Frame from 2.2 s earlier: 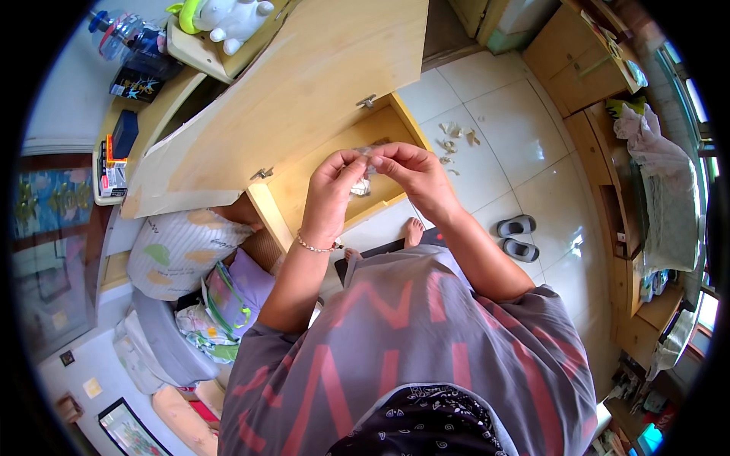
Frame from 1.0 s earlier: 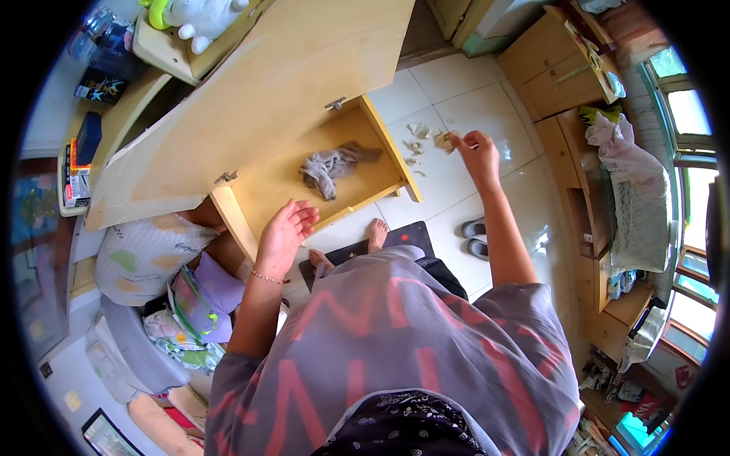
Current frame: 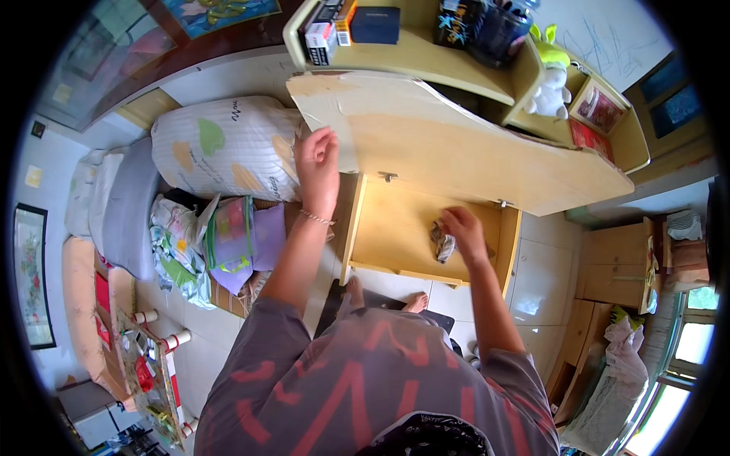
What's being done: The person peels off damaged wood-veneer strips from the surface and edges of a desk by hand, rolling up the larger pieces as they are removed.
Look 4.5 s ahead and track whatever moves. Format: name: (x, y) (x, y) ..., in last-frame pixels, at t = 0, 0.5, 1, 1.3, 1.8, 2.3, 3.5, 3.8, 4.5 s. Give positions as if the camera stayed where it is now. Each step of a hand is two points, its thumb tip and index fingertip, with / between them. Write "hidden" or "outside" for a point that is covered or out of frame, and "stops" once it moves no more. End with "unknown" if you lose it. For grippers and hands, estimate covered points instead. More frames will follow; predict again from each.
large wide veneer strip: hidden (353, 108) (353, 109) (358, 111) (359, 110) (364, 109) (362, 107) (370, 107) (415, 127)
left hand: (333, 139)/(328, 129) (357, 120)/(346, 117) (353, 116)/(351, 116) (355, 122)/(354, 121) (357, 113)/(354, 119) (357, 117)/(356, 121) (350, 110)/(354, 115) (350, 108)/(353, 112) (341, 105)/(344, 114)
right hand: (445, 214)/(442, 214) (386, 165)/(383, 168) (370, 135)/(362, 136) (366, 121)/(350, 122) (367, 125)/(352, 123) (372, 106)/(347, 124) (359, 111)/(378, 122) (372, 118)/(391, 128) (421, 155)/(441, 167)

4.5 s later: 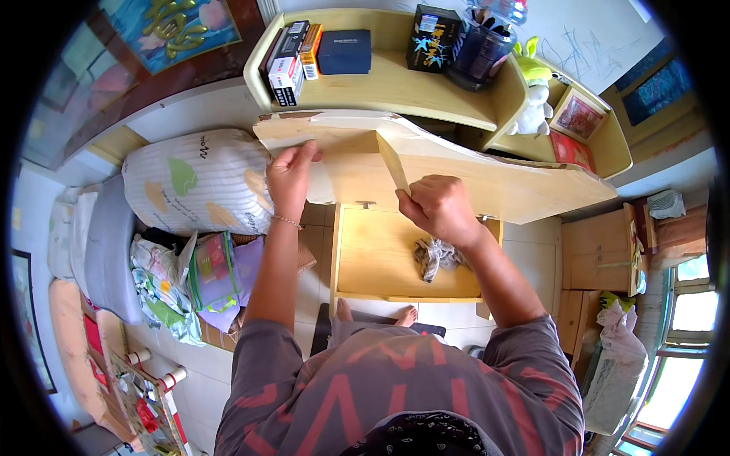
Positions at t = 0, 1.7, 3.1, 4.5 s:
large wide veneer strip: (394, 165) (497, 234) (437, 263) (491, 260)
left hand: (312, 144)/(316, 151) (293, 140)/(298, 146) (430, 224)/(447, 233) (491, 239)/(502, 240)
right hand: (402, 196)/(423, 207) (555, 301)/(566, 316) (534, 280)/(521, 267) (503, 276)/(519, 249)

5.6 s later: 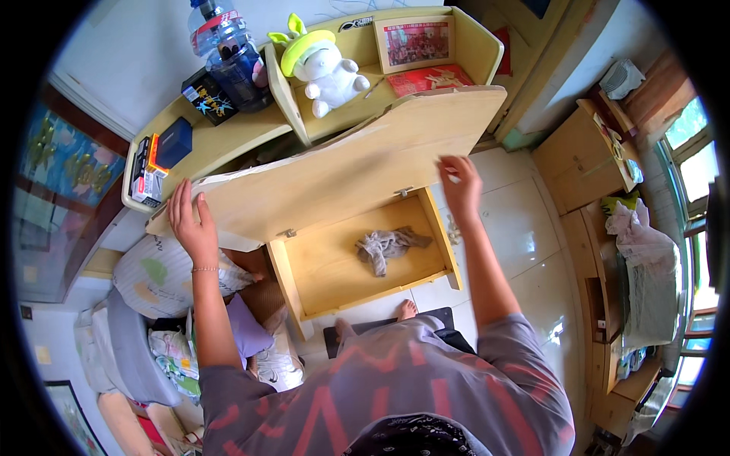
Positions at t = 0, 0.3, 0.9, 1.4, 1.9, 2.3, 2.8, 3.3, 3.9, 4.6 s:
hinged wooden desk top: (333, 177) (333, 177) (333, 177) (333, 177) (333, 177) (333, 177) (333, 177) (313, 186) (297, 190) (281, 192)
narrow veneer strip: hidden hidden (393, 129) (393, 129) (393, 129) (390, 130) (359, 150) (298, 188) (255, 171) (279, 248)
left hand: (200, 196)/(189, 181) (201, 195)/(190, 180) (203, 195)/(189, 182) (202, 193)/(188, 180) (203, 194)/(188, 181) (203, 195)/(188, 181) (207, 194)/(191, 179) (211, 191)/(195, 177) (217, 197)/(203, 181) (216, 200)/(201, 180)
right hand: (443, 168)/(444, 162) (387, 135)/(394, 130) (393, 134)/(397, 130) (391, 132)/(395, 132) (392, 133)/(397, 132) (390, 134)/(398, 133) (360, 168)/(364, 164) (298, 219)/(300, 216) (285, 191)/(267, 168) (294, 238)/(293, 240)

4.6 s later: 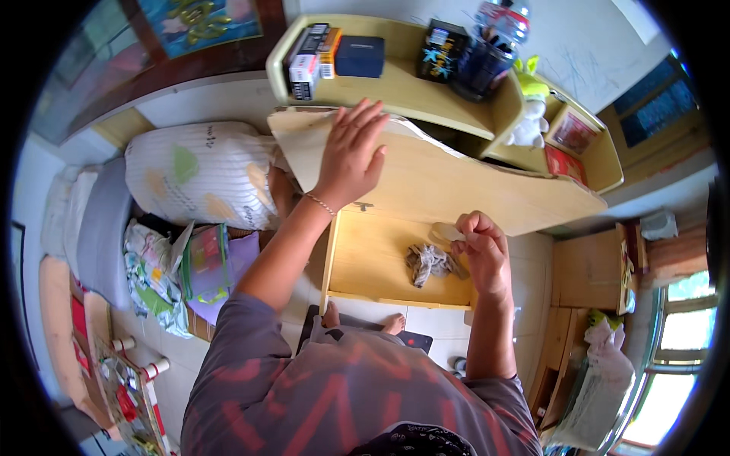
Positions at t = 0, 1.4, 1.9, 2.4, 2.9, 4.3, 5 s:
hinged wooden desk top: (428, 177) (430, 191) (440, 206) (459, 211) (441, 204) (366, 187) (365, 195)
left hand: (381, 145)/(386, 116) (335, 166)/(371, 183) (344, 197)/(354, 194) (342, 188)/(351, 188) (341, 177)/(337, 179) (329, 160)/(317, 154) (321, 162)/(315, 158)
right hand: (471, 234)/(468, 234) (413, 211)/(405, 192) (476, 297)/(475, 293) (543, 333)/(542, 333) (506, 265)/(505, 263) (367, 165)/(360, 143) (367, 169)/(359, 147)

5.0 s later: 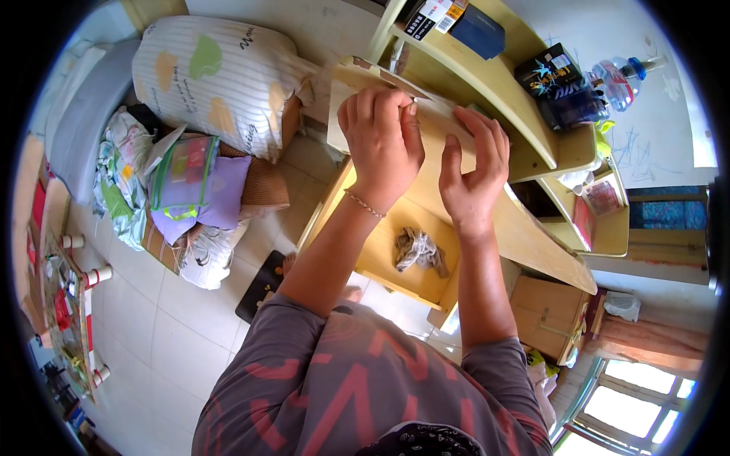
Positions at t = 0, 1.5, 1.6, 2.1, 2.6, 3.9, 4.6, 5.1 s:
hinged wooden desk top: (433, 165) (434, 156) (434, 155) (437, 159) (446, 164) (467, 151) (487, 170) (483, 168)
small pale veneer strip: (415, 100) (419, 98) (419, 98) (420, 100) (434, 121) (486, 133) (518, 240) (486, 230)
left hand: (407, 108)/(408, 101) (411, 107)/(413, 97) (412, 107)/(412, 99) (412, 107)/(415, 97) (426, 141)/(428, 132) (407, 69)/(410, 52) (402, 72)/(411, 59) (402, 87)/(421, 61)
right hand: (455, 141)/(461, 116) (461, 135)/(465, 109) (461, 136)/(465, 109) (466, 137)/(464, 111) (481, 141)/(463, 115) (486, 139)/(485, 154) (528, 242)/(525, 256) (492, 220)/(491, 233)

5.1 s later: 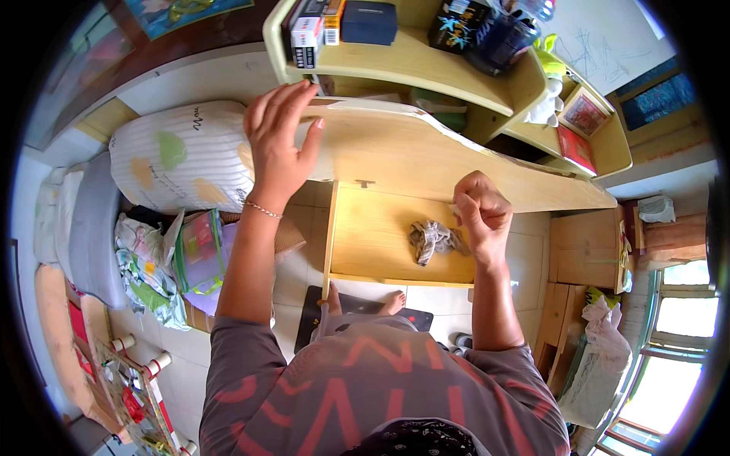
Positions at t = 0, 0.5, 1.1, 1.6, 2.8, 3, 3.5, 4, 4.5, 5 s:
hinged wooden desk top: (422, 156) (352, 156) (348, 151) stops
small pale veneer strip: (455, 211) (345, 86) (354, 84) (355, 89) (355, 88) (363, 83) (357, 88) (358, 86) (365, 86) (368, 85)
left hand: (318, 119)/(318, 90) (313, 116)/(320, 88) (321, 117)/(327, 86) (326, 118)/(328, 84) (327, 117)/(328, 85) (328, 118)/(327, 83) (330, 118)/(329, 82) (332, 117)/(329, 83) (331, 119)/(331, 85) (329, 123)/(330, 90)
right hand: (457, 199)/(460, 212) (348, 106)/(350, 98) (361, 99)/(360, 97) (363, 99)/(359, 94) (364, 97)/(358, 94) (370, 94)/(363, 84) (362, 97)/(358, 93) (364, 95)/(360, 94) (368, 99)/(367, 92) (366, 98)/(368, 92)

